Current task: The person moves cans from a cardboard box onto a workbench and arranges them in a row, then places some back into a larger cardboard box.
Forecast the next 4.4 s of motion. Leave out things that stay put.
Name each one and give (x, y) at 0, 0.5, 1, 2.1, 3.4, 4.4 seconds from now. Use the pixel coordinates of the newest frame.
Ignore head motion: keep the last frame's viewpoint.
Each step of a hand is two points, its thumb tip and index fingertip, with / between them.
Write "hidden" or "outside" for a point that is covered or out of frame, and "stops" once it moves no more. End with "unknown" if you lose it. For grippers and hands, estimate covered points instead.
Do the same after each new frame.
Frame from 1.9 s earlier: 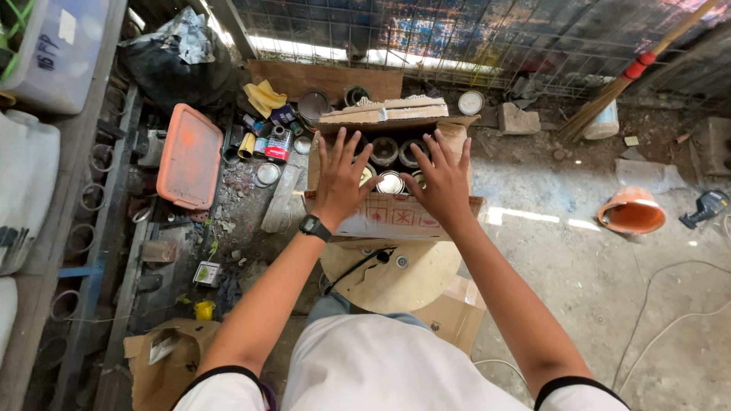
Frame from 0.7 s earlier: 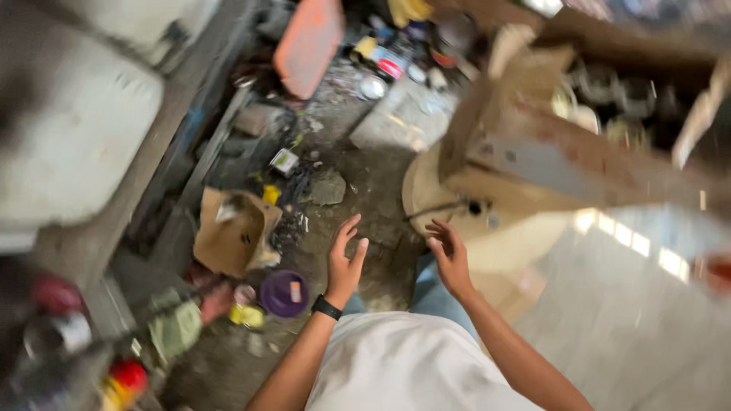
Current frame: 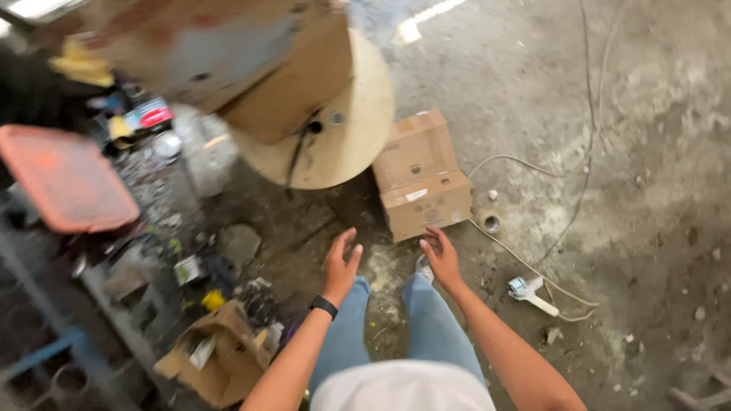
shallow cardboard box with hinged lid: (423, 177) (400, 203) (436, 214) (359, 220) (320, 169) (315, 166)
left hand: (359, 247)/(354, 230) (380, 218)/(372, 223) (401, 244)/(385, 227) (244, 196)/(242, 170) (299, 226)/(261, 209) (234, 210)/(183, 220)
right hand: (422, 243)/(427, 227) (450, 202)/(469, 200) (502, 224)/(504, 237) (436, 251)/(427, 255) (274, 234)/(267, 234) (359, 183)/(377, 164)

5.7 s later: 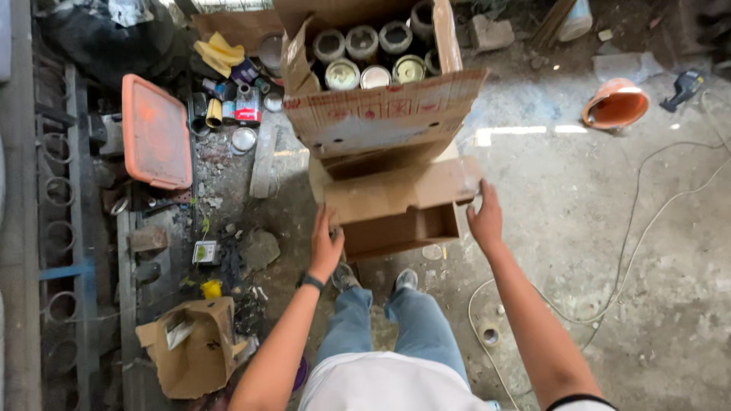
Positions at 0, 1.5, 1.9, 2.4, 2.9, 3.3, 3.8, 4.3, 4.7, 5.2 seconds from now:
open cardboard box full of cans: (375, 78) (403, 49) (489, 108) (609, 160) (599, 183) (515, 179) (504, 179) (482, 189) stops
shallow cardboard box with hinged lid: (400, 211) (393, 217) (393, 217) (393, 217) (393, 217) (393, 217) (393, 217) (393, 217) (375, 215) (365, 149)
left hand: (339, 231)/(329, 208) (286, 72)/(313, 75) (365, 84)/(389, 98) (483, 118)/(498, 126) (499, 169)/(513, 174) (455, 170)/(463, 175) (454, 174)/(452, 175) (332, 291)/(333, 294) (322, 233)/(320, 233) (279, 206)/(268, 201)
right hand: (472, 205)/(484, 178) (499, 64)/(482, 65) (559, 148)/(540, 142) (670, 201)/(647, 194) (639, 183)/(621, 184) (552, 173)/(538, 176) (545, 174)/(538, 177) (437, 202)/(432, 186) (410, 203)/(406, 193) (473, 125)/(468, 117)

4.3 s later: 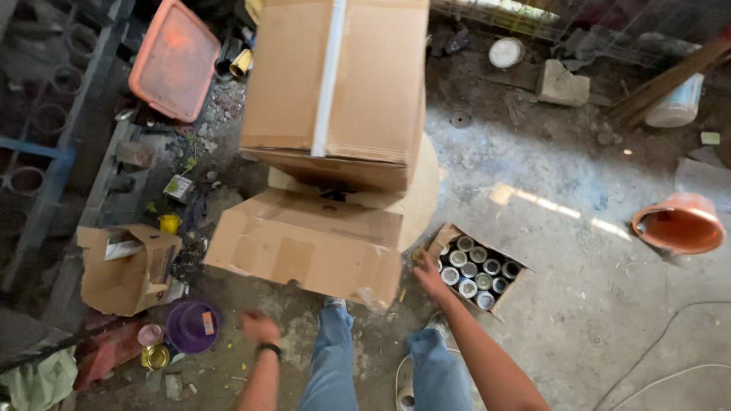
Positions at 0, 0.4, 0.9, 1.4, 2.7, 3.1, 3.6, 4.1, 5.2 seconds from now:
open cardboard box full of cans: (477, 272) (477, 272) (477, 272) (477, 272) (490, 270) (486, 292) (394, 280) (343, 235) (285, 213)
shallow cardboard box with hinged lid: (306, 249) (340, 254) (343, 185) (371, 56) hidden hidden hidden hidden outside
left hand: (250, 302)/(251, 305) (277, 236)/(278, 235) (197, 202)/(192, 189) (258, 75)/(252, 72) (442, 248)/(441, 245) (419, 269)/(419, 269) (321, 261)/(316, 264) (298, 226)/(297, 227) (122, 143)/(137, 131)
right hand: (409, 263)/(416, 243) (376, 252)/(382, 237) (473, 207)/(476, 194) (461, 73)/(465, 64) (512, 293)/(533, 289) (537, 323)/(540, 318) (475, 304)/(477, 299) (410, 248)/(414, 238) (197, 147)/(224, 137)

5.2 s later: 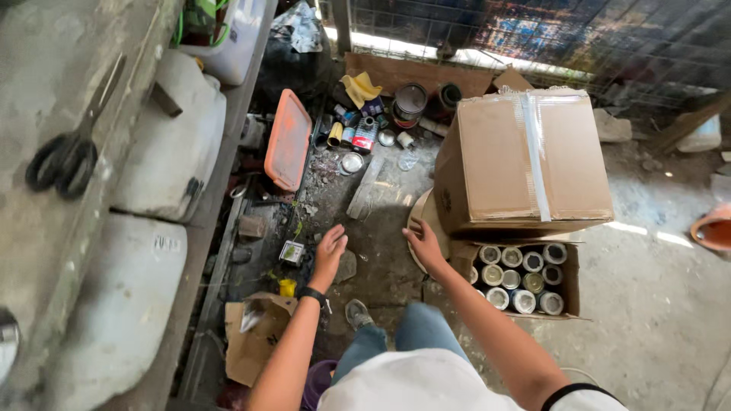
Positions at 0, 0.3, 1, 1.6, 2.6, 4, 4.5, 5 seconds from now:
shallow cardboard box with hinged lid: (511, 82) (511, 82) (511, 82) (515, 99) (633, 47) (593, 161) (594, 159) (577, 157)
left hand: (343, 238)/(341, 225) (361, 196)/(359, 185) (445, 102)/(444, 95) (449, 117)/(448, 115) (538, 95)/(524, 87) (492, 167)/(476, 139) (482, 180)/(480, 154) (484, 178)/(460, 148)
right hand: (406, 232)/(415, 219) (412, 191)/(419, 181) (497, 91)/(519, 64) (529, 89)/(535, 68) outside (613, 239)/(685, 254) (609, 243)/(679, 238) (614, 221)/(662, 201)

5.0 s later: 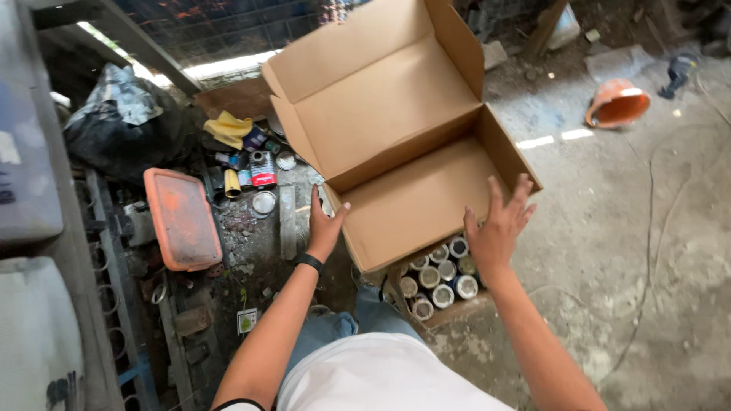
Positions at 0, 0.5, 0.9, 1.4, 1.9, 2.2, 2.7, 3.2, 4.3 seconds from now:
black paint can with gold lid: hidden hidden hidden hidden outside outside outside (360, 173) (378, 243)
left hand: (348, 207)/(315, 185) (349, 219)/(338, 192) (356, 226)/(335, 200) (380, 234)/(342, 199) (325, 270)/(301, 255) (310, 281)/(289, 271) (311, 262)/(300, 255) (355, 235)/(345, 230) (338, 237)/(316, 222)
right hand: (467, 210)/(493, 179) (442, 200)/(455, 209) (457, 200)/(464, 206) (408, 213)/(413, 200) (105, 402)/(71, 399) outside outside (367, 207)/(366, 140) (363, 166)/(355, 152)

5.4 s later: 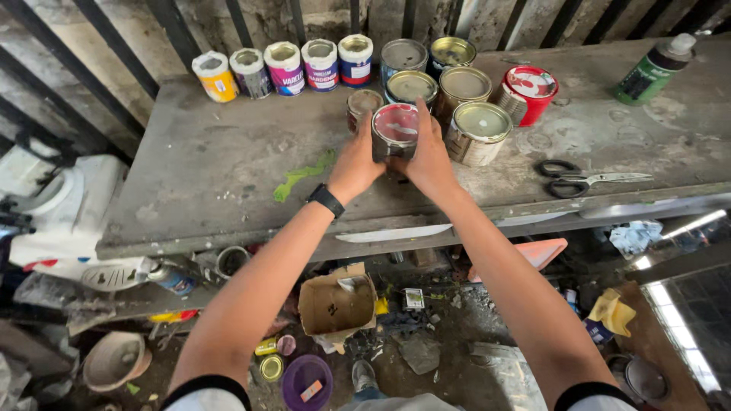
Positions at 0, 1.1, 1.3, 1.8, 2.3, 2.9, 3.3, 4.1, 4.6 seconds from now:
silver paint can with pinkish-red lid: (396, 130) outside outside outside hidden hidden hidden outside outside
cream paint can with pale green-gold lid: (477, 132) (477, 132) (477, 132) (477, 132) (477, 132) (445, 115) (451, 114) outside outside
red paint can with red-and-white lid: (525, 95) (525, 95) (525, 95) (525, 95) (525, 95) (495, 83) (499, 97) outside outside
left hand: (389, 162)/(367, 109) outside outside outside (546, 399)/(559, 384) (471, 152)/(442, 96) (471, 154)/(444, 98) outside outside
right hand: (388, 161)/(423, 97) outside outside outside outside (487, 111)/(528, 62) (483, 126)/(528, 72) outside outside

